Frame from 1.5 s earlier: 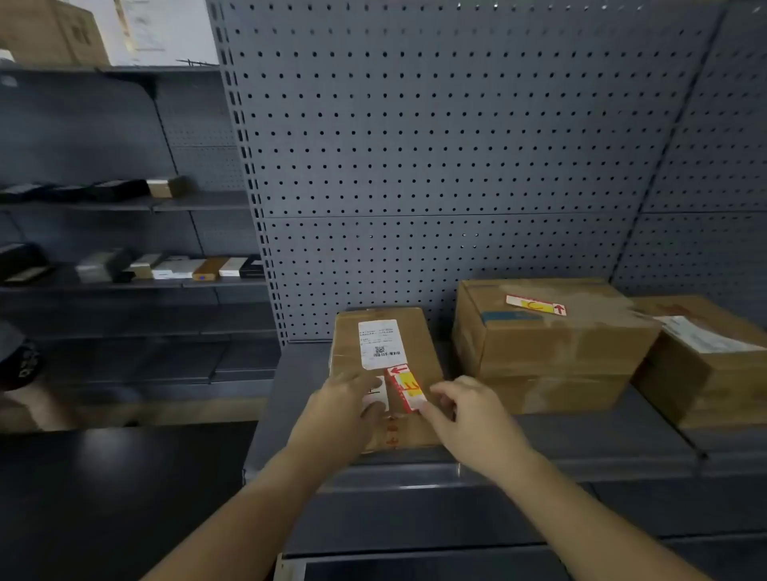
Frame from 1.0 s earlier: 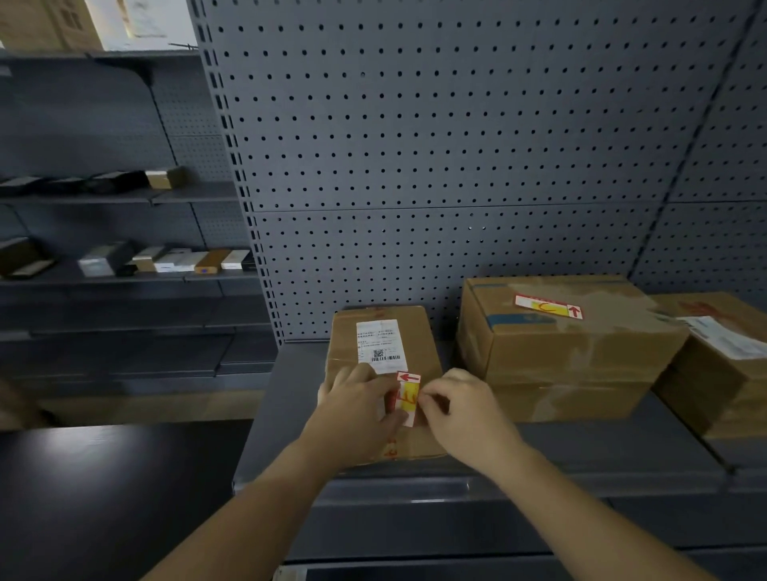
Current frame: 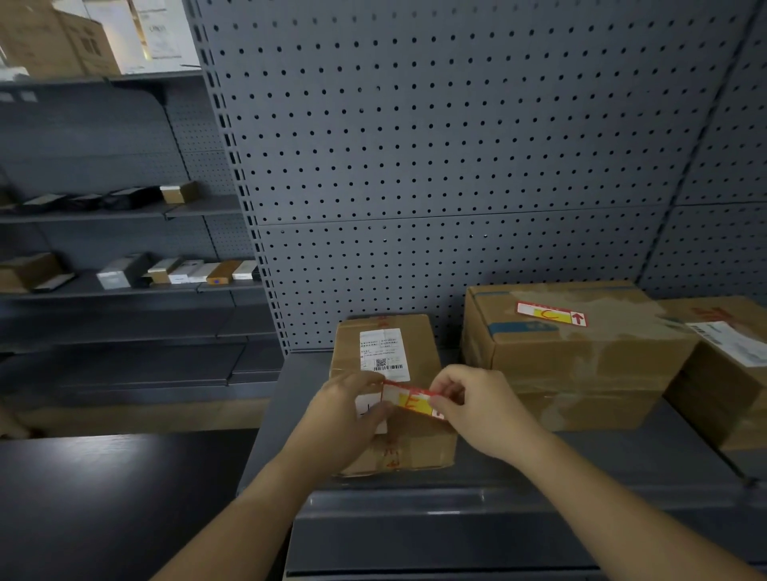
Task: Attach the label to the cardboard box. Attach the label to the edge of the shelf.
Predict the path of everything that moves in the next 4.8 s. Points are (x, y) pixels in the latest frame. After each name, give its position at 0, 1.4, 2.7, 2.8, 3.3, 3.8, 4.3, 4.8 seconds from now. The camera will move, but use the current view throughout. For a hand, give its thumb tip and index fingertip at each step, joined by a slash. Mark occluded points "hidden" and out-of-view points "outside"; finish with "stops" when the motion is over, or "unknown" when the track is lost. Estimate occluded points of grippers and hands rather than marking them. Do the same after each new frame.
red and yellow label marked E: (413, 400) outside outside outside outside outside outside outside
left hand: (391, 399)/(388, 372) outside outside outside outside outside outside outside
right hand: (429, 397)/(427, 393) outside unknown

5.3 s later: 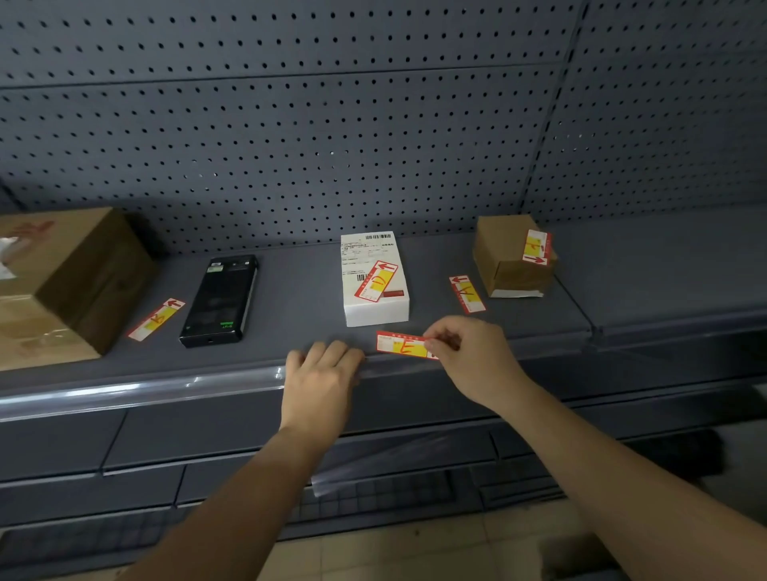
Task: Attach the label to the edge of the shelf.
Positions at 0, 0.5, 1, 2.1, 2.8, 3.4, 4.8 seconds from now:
red and yellow label marked E: (406, 346) (405, 347) (400, 353) (385, 366) (400, 359) (415, 353) (415, 353)
red and yellow label marked A: (466, 294) (466, 294) (466, 294) (466, 294) (466, 294) (466, 294) (484, 297)
left hand: (345, 382)/(353, 363) (346, 376)/(360, 360) (343, 378)/(361, 359) (359, 373)/(361, 356) (456, 322)/(457, 316) (473, 311)/(478, 307) (479, 293)/(487, 298)
right hand: (426, 340)/(424, 340) (425, 342)/(422, 340) (423, 345)/(418, 343) (411, 347)/(410, 331) (514, 326)/(513, 307) (491, 312)/(485, 312) (499, 300)/(505, 283)

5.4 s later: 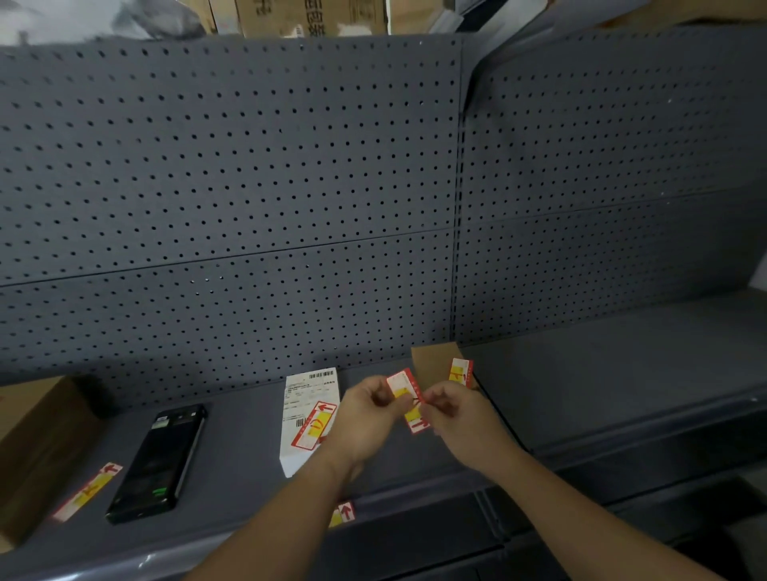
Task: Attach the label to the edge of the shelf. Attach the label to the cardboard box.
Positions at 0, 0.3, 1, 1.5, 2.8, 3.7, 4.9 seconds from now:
red and yellow label marked A: (409, 400) (405, 395) (178, 481) hidden hidden outside outside
left hand: (410, 396)/(408, 397) (386, 384)/(389, 386) (79, 553)/(57, 522) unknown
right hand: (422, 409)/(419, 407) (426, 403)/(424, 397) (213, 466)/(208, 472) outside unknown

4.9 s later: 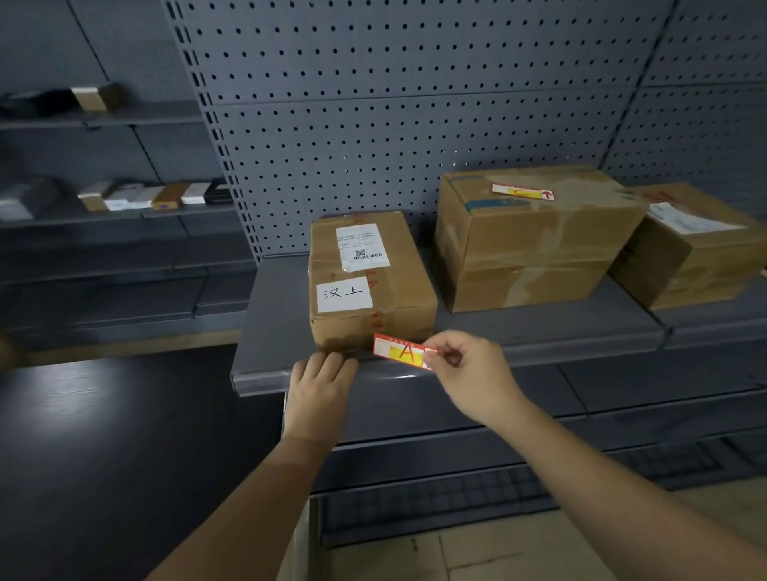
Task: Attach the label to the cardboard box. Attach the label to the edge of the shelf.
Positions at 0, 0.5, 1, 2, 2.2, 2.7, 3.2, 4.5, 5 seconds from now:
red and yellow label marked A: (404, 352) (397, 357) (376, 371) (397, 370) stops
left hand: (333, 385)/(348, 368) (328, 388)/(347, 369) (346, 389)/(352, 379) (511, 279)/(504, 259) (628, 302)/(618, 277) outside outside outside outside/(759, 289)
right hand: (426, 354)/(421, 352) (420, 356)/(413, 342) (396, 364)/(389, 362) (574, 293)/(577, 269) (711, 324)/(711, 301) outside outside outside outside

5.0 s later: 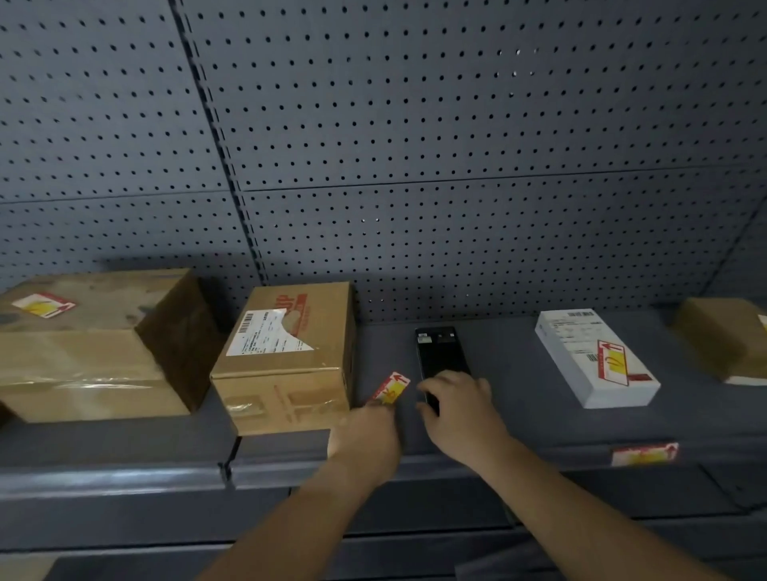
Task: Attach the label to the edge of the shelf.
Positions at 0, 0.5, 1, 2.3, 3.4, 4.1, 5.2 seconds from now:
red and yellow label marked B: (388, 391) (399, 411) (397, 423) (451, 395) outside outside (41, 470)
left hand: (390, 421)/(388, 416) (380, 425)/(382, 417) (366, 432)/(378, 414) (395, 389)/(395, 358) outside outside (15, 509)/(36, 488)
right hand: (419, 396)/(415, 382) (408, 411)/(403, 396) (405, 428)/(404, 403) (475, 389)/(469, 388) outside outside (62, 462)/(39, 472)

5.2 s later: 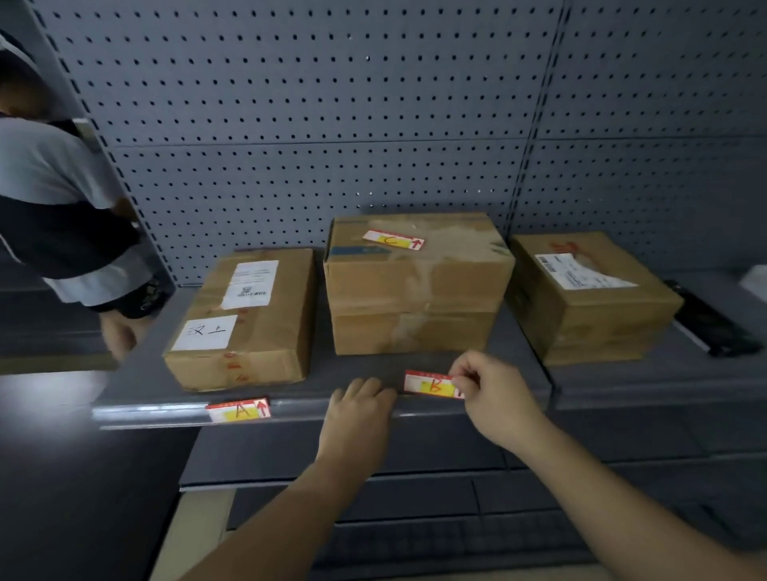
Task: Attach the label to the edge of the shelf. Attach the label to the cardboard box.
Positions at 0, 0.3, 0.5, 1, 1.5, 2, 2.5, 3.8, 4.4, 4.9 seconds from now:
red and yellow label marked B: (434, 385) (438, 386) (440, 391) (440, 390) (428, 391) (423, 403) (423, 405) (422, 399) stops
red and yellow label marked C: (394, 240) (394, 240) (394, 240) (394, 240) (394, 240) (394, 240) (394, 240) (393, 239) (393, 237) (459, 223)
left hand: (383, 423)/(394, 405) (384, 417)/(392, 400) (382, 411)/(394, 401) (385, 411)/(397, 401) (382, 418)/(392, 407) (386, 420)/(399, 401) (385, 425)/(402, 404) (372, 223)/(369, 234) (374, 235)/(379, 224) (426, 226)/(425, 209)
right hand: (457, 377)/(453, 383) (463, 379)/(459, 386) (463, 383)/(460, 390) (464, 384)/(459, 389) (452, 379)/(446, 384) (443, 390)/(435, 395) (451, 397)/(442, 401) (410, 233)/(415, 232) (409, 236)/(411, 223) (484, 224)/(484, 224)

